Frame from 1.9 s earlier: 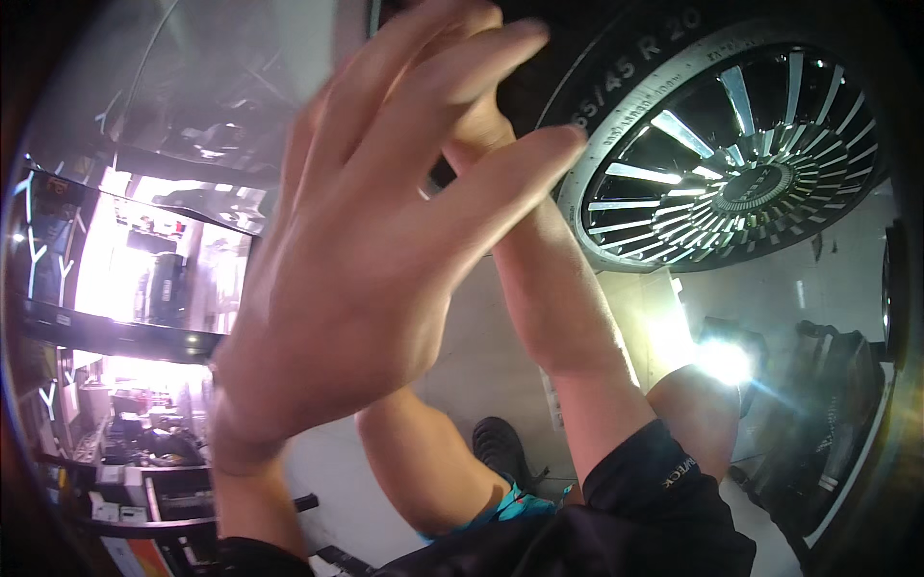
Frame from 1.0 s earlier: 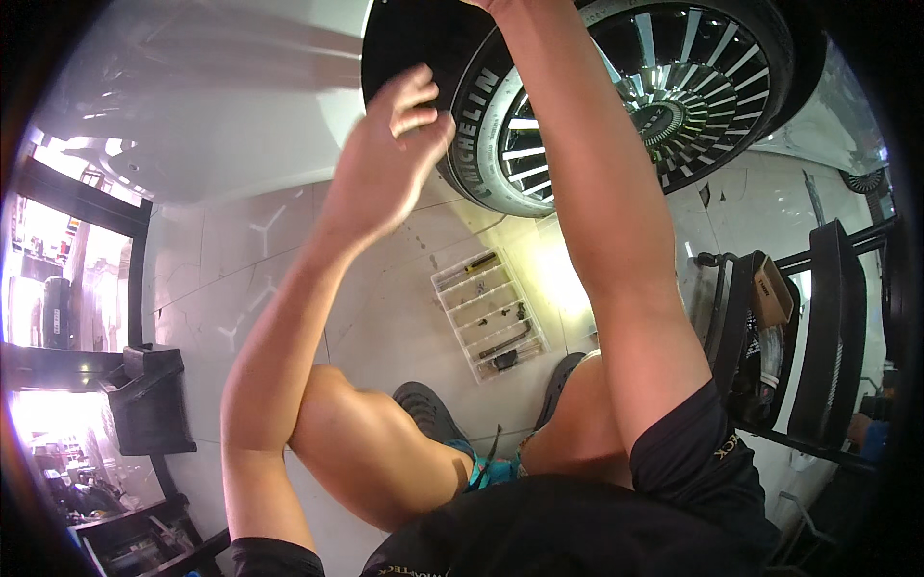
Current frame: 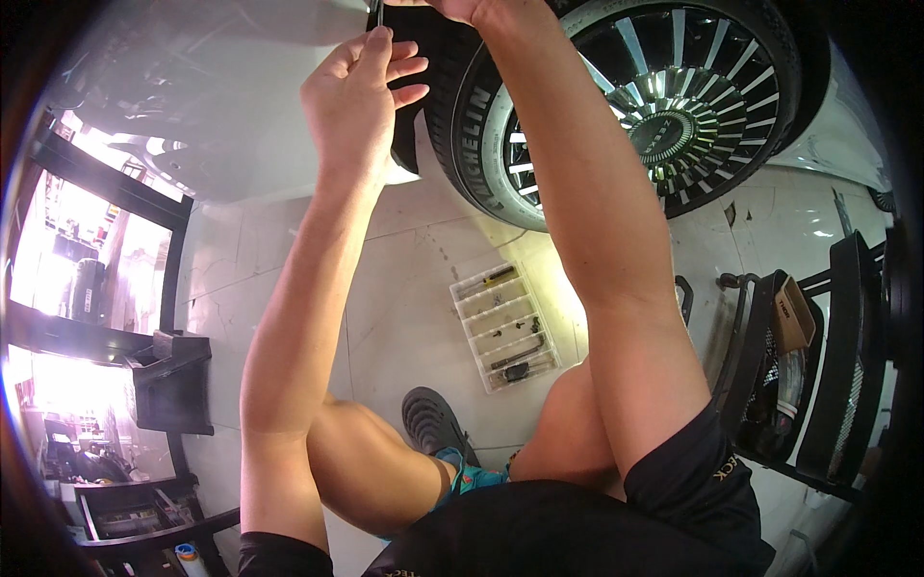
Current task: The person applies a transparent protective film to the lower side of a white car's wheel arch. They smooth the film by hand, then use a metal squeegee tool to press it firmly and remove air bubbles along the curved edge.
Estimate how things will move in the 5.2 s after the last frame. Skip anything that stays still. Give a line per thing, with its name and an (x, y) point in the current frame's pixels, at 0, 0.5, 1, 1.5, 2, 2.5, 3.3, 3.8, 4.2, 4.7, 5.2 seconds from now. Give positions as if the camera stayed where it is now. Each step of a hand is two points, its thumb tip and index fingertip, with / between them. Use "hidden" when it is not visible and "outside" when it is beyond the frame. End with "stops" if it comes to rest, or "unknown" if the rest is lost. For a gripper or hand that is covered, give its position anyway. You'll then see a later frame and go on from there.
metal L-shaped hex key: (380, 13) (389, 11) (398, 8) (426, 24) hidden hidden hidden hidden hidden hidden hidden
left hand: (386, 30)/(393, 38) (416, 9)/(424, 17) (420, 28)/(436, 46) (446, 45)/(462, 55) (424, 4)/(424, 1) outside outside outside outside outside (377, 8)/outside

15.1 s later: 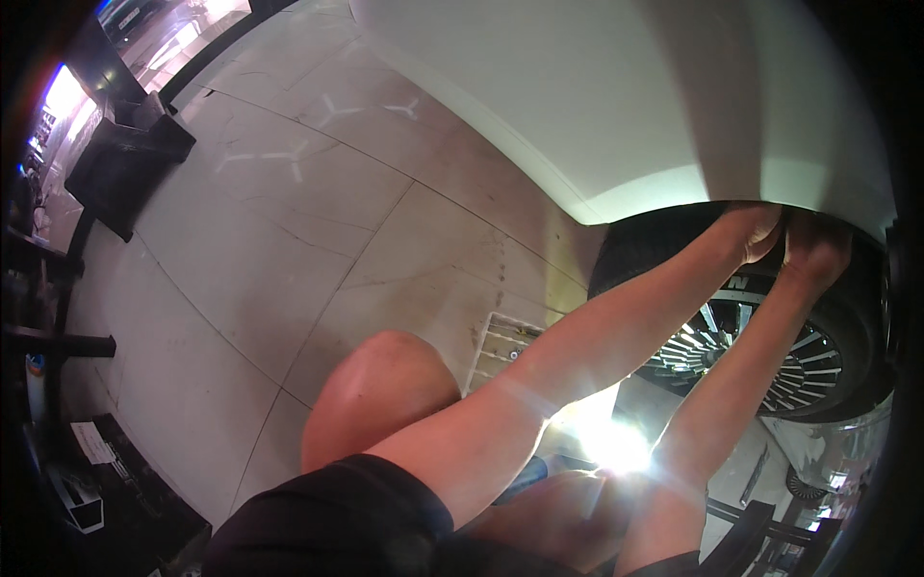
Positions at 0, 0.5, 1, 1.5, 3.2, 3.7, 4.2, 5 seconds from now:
left hand: (796, 177)/(801, 173) (792, 203)/(797, 192) (793, 211)/(794, 189) (789, 205)/(795, 192) (762, 174)/(763, 166) (752, 174)/(751, 159) (765, 190)/(763, 165) (784, 198)/(788, 195)
right hand: (830, 198)/(829, 181) (815, 211)/(828, 213) (805, 210)/(811, 203) (799, 214)/(807, 200) unknown

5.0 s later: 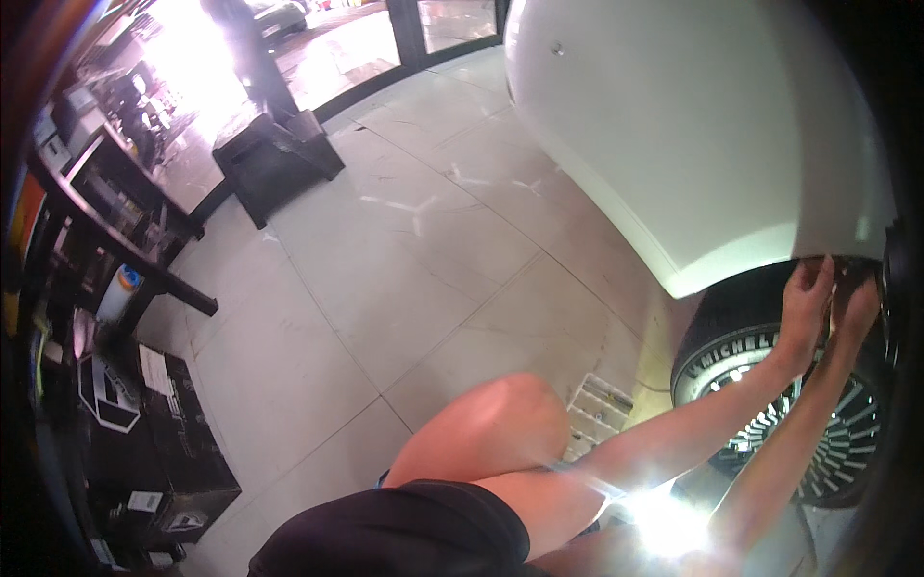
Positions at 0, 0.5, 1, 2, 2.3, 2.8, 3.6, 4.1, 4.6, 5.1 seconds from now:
left hand: (827, 258)/(833, 257) (825, 245)/(834, 245) (820, 201)/(834, 200) (811, 212)/(829, 205) (810, 230)/(829, 217) (832, 247)/(852, 235) (596, 449)/(602, 448) (590, 458)/(594, 456) (677, 307)/(697, 306) (676, 306)/(682, 307)
right hand: (866, 260)/(862, 243) (870, 233)/(866, 218) (864, 215)/(862, 204) stops

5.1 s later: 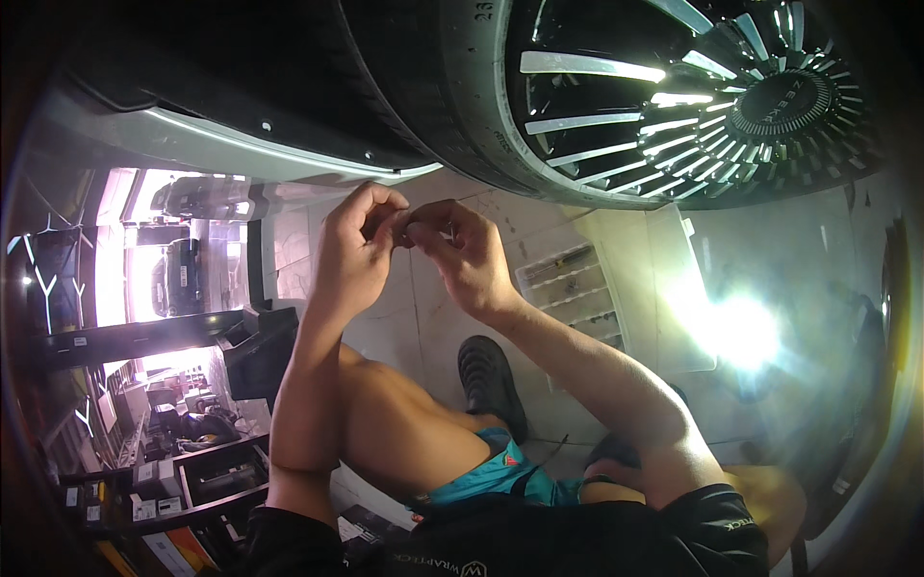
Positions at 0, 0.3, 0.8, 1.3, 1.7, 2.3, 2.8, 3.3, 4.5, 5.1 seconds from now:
metal L-shaped hex key: (403, 231) (415, 185) (402, 175) (386, 174) hidden hidden hidden hidden (432, 202) (430, 223)
left hand: (399, 218)/(403, 210) (357, 182)/(361, 198) (337, 187)/(348, 191) (339, 192)/(353, 192) (347, 188)/(358, 187) (352, 180)/(364, 183) (358, 181)/(368, 184) (359, 178)/(366, 183) (414, 186)/(421, 187) (392, 177)/(410, 196)
right hand: (414, 232)/(409, 218) (415, 188)/(410, 188) (388, 159)/(390, 153) (382, 167)/(378, 153) (382, 155)/(382, 152) (390, 158)/(387, 158) (390, 157)/(389, 144) (389, 151)/(392, 148) (441, 218)/(422, 191) (431, 198)/(409, 184)

